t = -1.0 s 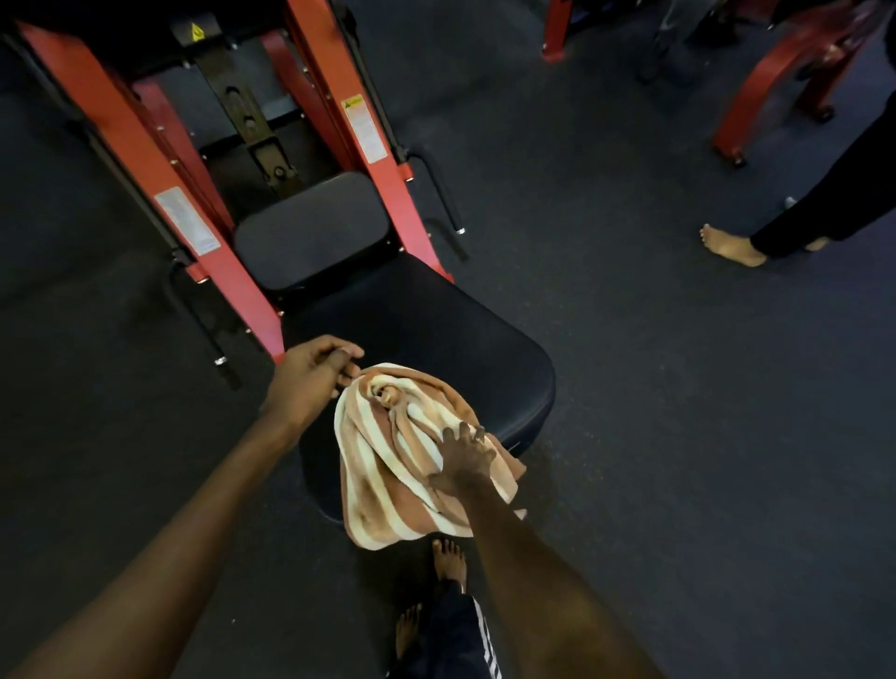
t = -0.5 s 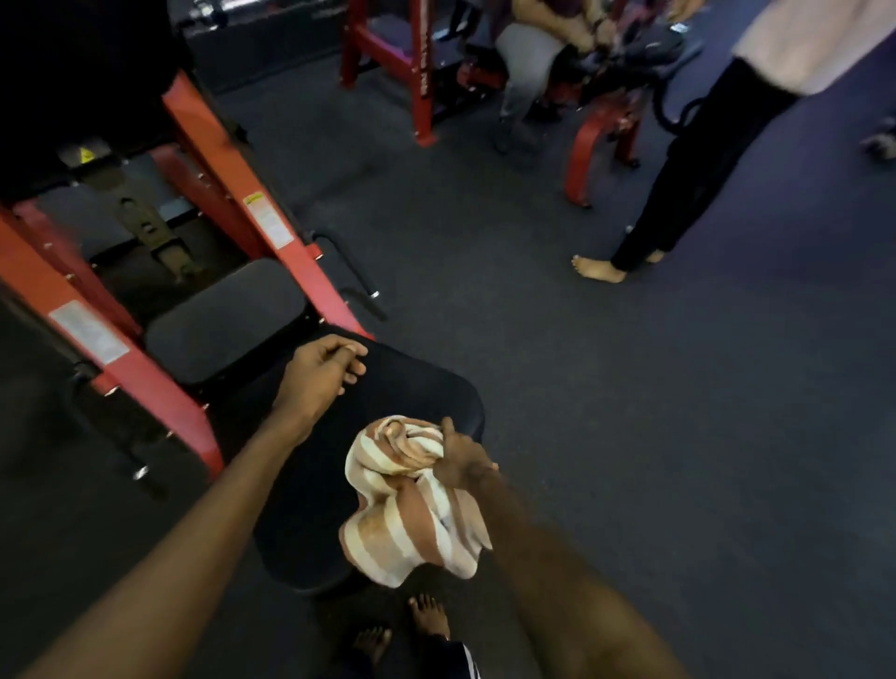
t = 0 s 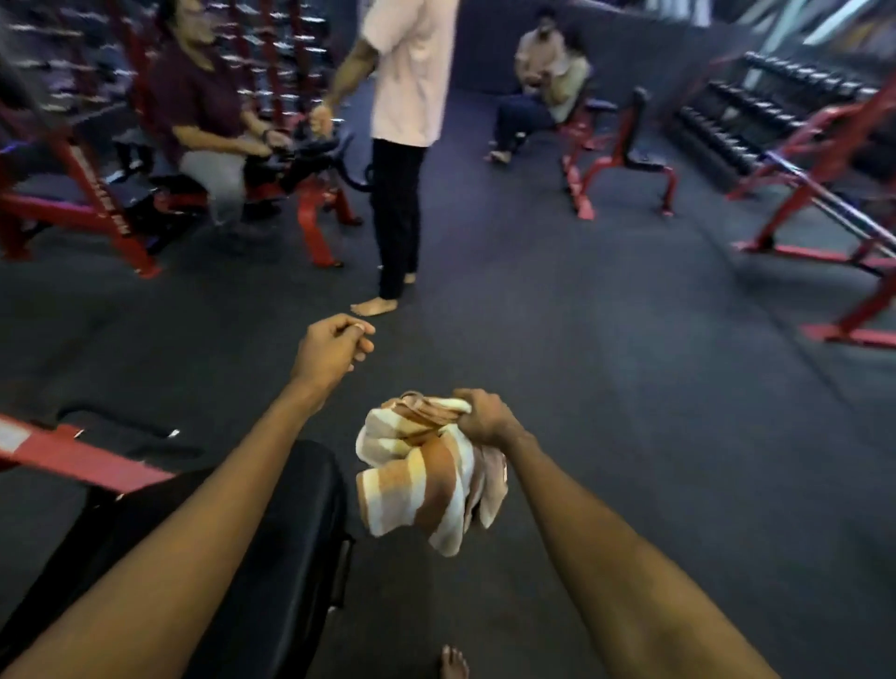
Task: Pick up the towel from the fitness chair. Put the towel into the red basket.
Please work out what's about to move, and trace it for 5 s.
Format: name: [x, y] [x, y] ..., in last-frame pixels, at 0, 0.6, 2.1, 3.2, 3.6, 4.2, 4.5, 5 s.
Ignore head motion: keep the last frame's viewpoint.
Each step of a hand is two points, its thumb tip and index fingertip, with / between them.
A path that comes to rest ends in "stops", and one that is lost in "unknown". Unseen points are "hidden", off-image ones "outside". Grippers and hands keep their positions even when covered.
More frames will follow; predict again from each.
orange and white striped towel: [428, 469] outside outside outside outside outside stops
left hand: [356, 333]/[372, 336] outside outside unknown
right hand: [457, 426]/[446, 410] outside unknown

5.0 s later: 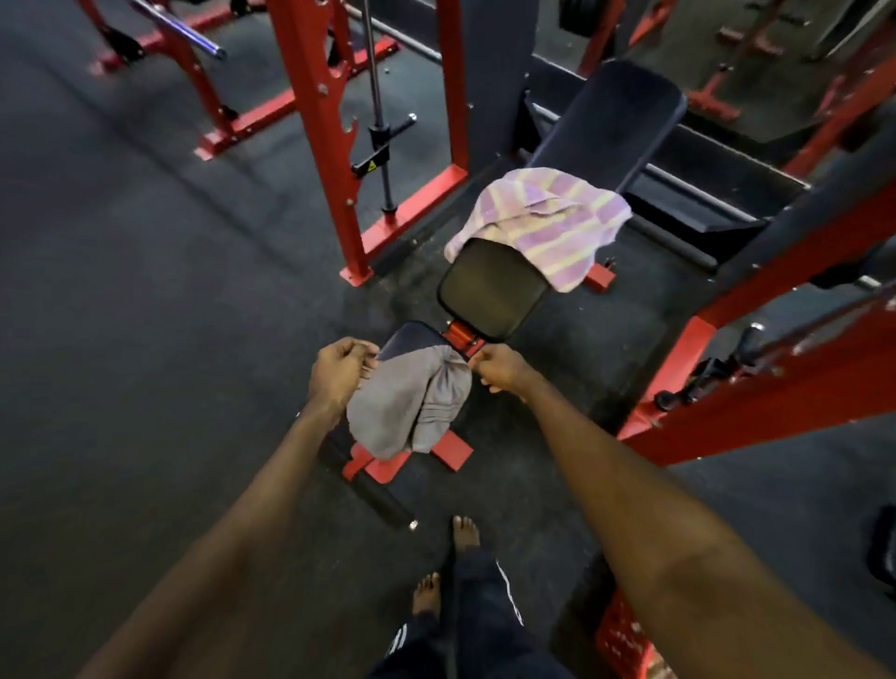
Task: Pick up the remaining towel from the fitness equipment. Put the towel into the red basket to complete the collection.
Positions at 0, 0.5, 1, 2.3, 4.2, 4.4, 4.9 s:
grey towel: [409, 400] [409, 400] [409, 402] [582, 409] [799, 650] outside outside
purple and cream striped towel: [543, 221] [543, 221] [543, 221] [543, 221] [798, 543] outside outside
left hand: [361, 355]/[377, 357] [365, 323]/[375, 325] [371, 322]/[381, 325] [577, 271]/[575, 276] outside/[893, 534] outside outside
right hand: [475, 367]/[471, 375] [406, 361]/[431, 339] [420, 379]/[423, 370] [616, 380]/[605, 372] outside/[885, 675] outside outside

